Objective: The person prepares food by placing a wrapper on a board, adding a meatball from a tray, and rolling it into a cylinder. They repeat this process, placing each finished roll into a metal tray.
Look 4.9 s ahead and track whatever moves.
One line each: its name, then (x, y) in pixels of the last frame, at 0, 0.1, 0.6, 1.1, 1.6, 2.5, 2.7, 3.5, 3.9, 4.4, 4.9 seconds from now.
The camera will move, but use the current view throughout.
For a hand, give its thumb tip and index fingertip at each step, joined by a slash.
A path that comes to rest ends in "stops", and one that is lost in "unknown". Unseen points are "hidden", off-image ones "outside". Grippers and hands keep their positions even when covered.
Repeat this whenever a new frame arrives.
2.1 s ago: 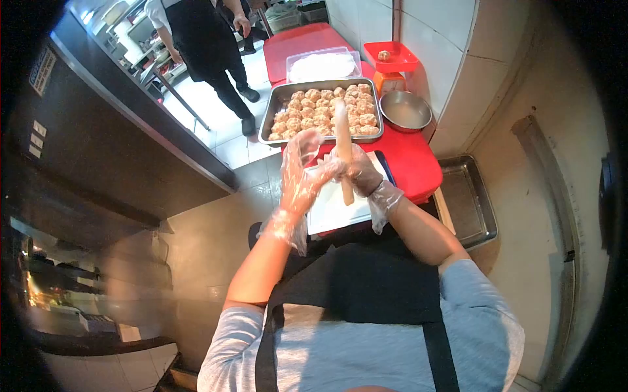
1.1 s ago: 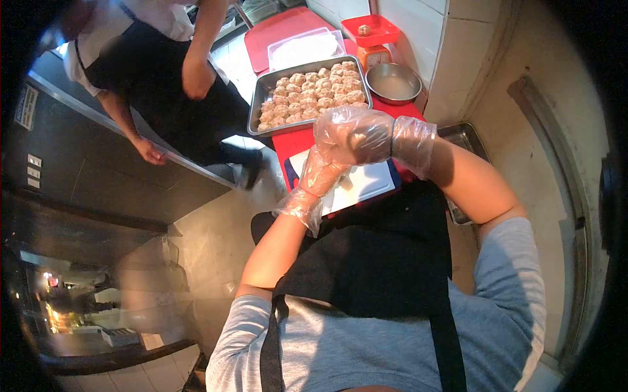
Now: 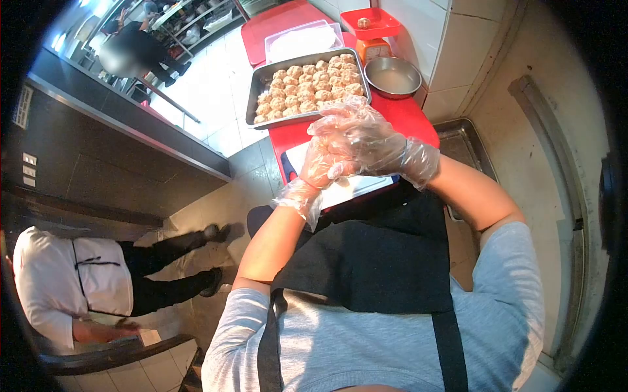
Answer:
long finished spring roll: (339, 157) (334, 157) (341, 158) (335, 163) (335, 163) (443, 176) (445, 175) (445, 156) hidden hidden hidden
left hand: (354, 160)/(354, 152) (352, 144)/(347, 131) (350, 144)/(347, 134) (284, 163)/(279, 161) (317, 174)/(313, 164) (337, 175)/(333, 158) (337, 175)/(333, 157) (330, 208)/(331, 170) (328, 167)/(321, 145) (325, 156)/(316, 134) (325, 156)/(316, 134)
right hand: (334, 164)/(322, 144) (328, 156)/(318, 135) (328, 155)/(323, 139) (383, 137)/(381, 118) (345, 168)/(339, 149) (444, 169)/(447, 168) (448, 168)/(447, 169) (459, 117)/(460, 116) (328, 40)/(321, 34) (324, 37)/(327, 42) (320, 40)/(328, 40)

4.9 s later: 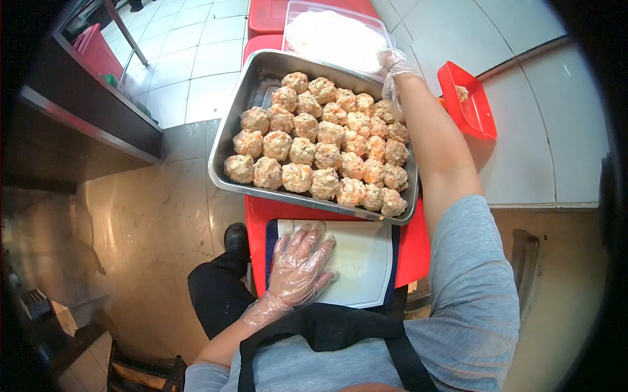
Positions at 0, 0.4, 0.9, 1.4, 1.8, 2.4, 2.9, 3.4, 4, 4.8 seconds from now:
large white spring roll wrapper: hidden (329, 39) (335, 37) (341, 38) (437, 92) (340, 265) (352, 258) (401, 212) (448, 276) (436, 288)
folded white wrapper piece: hidden hidden hidden hidden hidden (321, 293) (304, 282) (356, 299) (333, 283) (484, 126)
left hand: (330, 276)/(330, 242) (330, 276)/(330, 242) (331, 276)/(330, 242) (330, 276)/(329, 243) (322, 267)/(306, 229) (288, 289)/(275, 261) (272, 264)/(261, 256) (322, 279)/(305, 250) (315, 277)/(304, 250) (423, 279)/(469, 199)
right hand: (372, 52)/(378, 55) (365, 46)/(371, 44) (366, 14)/(364, 18) (397, 35)/(397, 32) (492, 51)/(468, 13) (392, 270)/(394, 256) (306, 277)/(314, 264) (446, 229)/(438, 216) (484, 265)/(477, 249) (448, 288)/(441, 283)

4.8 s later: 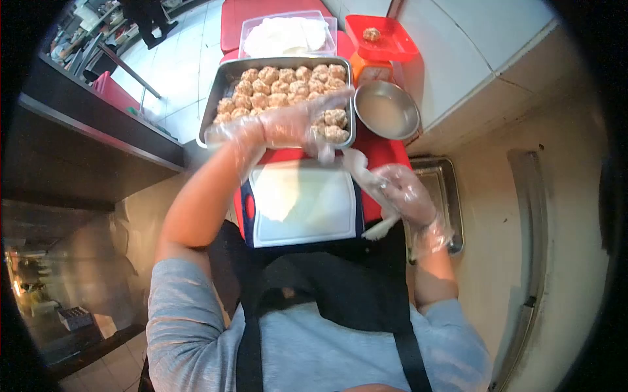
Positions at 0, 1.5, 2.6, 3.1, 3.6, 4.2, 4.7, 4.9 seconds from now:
large white spring roll wrapper: (375, 191) (302, 198) stops
meatball filling portion: (227, 106) (227, 106) (227, 106) (223, 105) (270, 138) (299, 212) (308, 205) (309, 208)
left hand: (326, 164)/(351, 92) (257, 199)/(259, 182) (272, 223)/(264, 194) (269, 223)/(260, 194) (279, 232)/(254, 190) (296, 226)/(284, 191) (314, 216)/(306, 198) (313, 215)/(306, 199)
right hand: (377, 182)/(372, 182) (340, 175)/(339, 168) (225, 118)/(206, 110) (231, 105)/(221, 105) (272, 152)/(268, 130) (297, 218)/(294, 200) (307, 205)/(307, 195) (311, 216)/(312, 204)

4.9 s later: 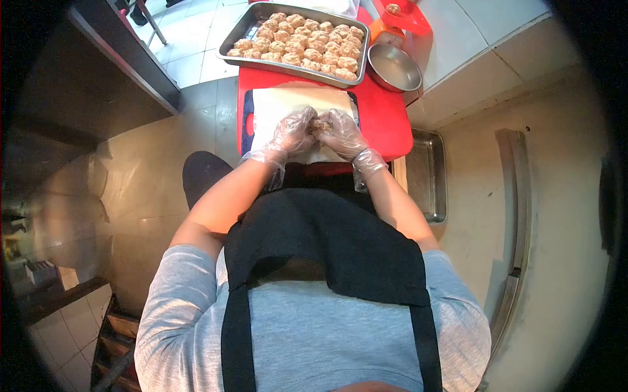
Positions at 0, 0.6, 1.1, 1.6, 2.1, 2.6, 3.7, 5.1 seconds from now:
meatball filling portion: (317, 125) (310, 125) (310, 132) (317, 130) (310, 129) (314, 129) (330, 133) (323, 131)
left hand: (317, 136)/(314, 119) (303, 137)/(300, 119) (301, 135)/(301, 129) (315, 135)/(311, 124) (316, 131)/(311, 119) (315, 132)/(309, 127) (332, 133)/(330, 129) (306, 144)/(315, 108)
right hand: (318, 131)/(320, 122) (320, 133)/(316, 121) (323, 137)/(322, 133) (320, 132)/(323, 121) (320, 136)/(317, 126) (315, 132)/(318, 128) (339, 137)/(340, 129) (336, 144)/(338, 113)

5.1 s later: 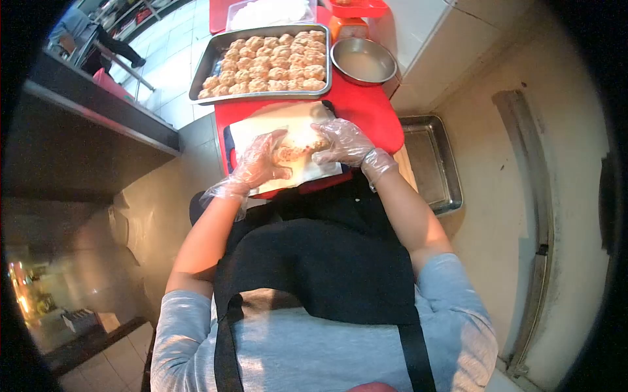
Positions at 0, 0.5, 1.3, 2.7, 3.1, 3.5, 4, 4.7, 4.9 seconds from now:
meatball filling portion: (299, 151) (280, 157) (260, 159) (268, 160) (283, 155) (285, 152) (294, 154) (289, 156) (286, 156)
left hand: (286, 168)/(285, 131) (274, 164)/(274, 148) (251, 173)/(244, 148) (267, 163)/(261, 153) (283, 161)/(281, 146) (288, 158)/(286, 147) (297, 156)/(293, 147) (263, 169)/(259, 149) (255, 169)/(251, 150)
right hand: (316, 160)/(312, 127) (285, 161)/(289, 151) (270, 169)/(269, 140) (279, 157)/(278, 146) (303, 161)/(295, 143) (298, 163)/(295, 146) (312, 156)/(311, 141) (327, 154)/(324, 140) (324, 155)/(323, 136)

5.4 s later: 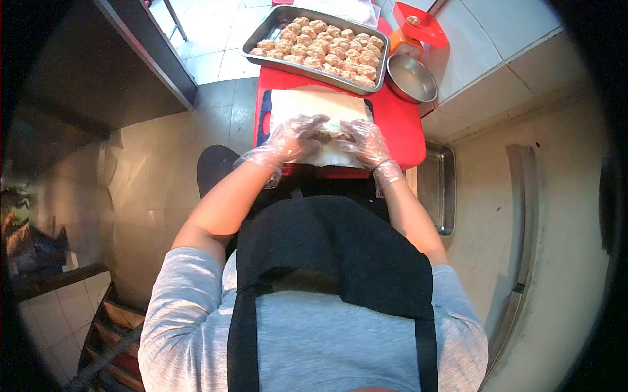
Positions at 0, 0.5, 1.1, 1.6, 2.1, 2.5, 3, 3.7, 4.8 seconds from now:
large white spring roll wrapper: (319, 124) (319, 124) (318, 125) (321, 123) (322, 114) (322, 115) (327, 116) (328, 116) (330, 121)
left hand: (317, 136)/(322, 121) (289, 137)/(293, 117) (283, 139)/(280, 116) (301, 129)/(300, 129) (293, 108)/(299, 104) (289, 104)/(299, 101) (288, 105)/(301, 101) (292, 107)/(302, 100) (308, 108)/(327, 104)
right hand: (341, 144)/(343, 130) (360, 143)/(358, 134) (329, 167)/(333, 152) (335, 131)/(342, 124) (322, 118)/(327, 108) (307, 139)/(314, 126) (284, 133)/(285, 125) (277, 136)/(270, 126) (307, 141)/(306, 129)

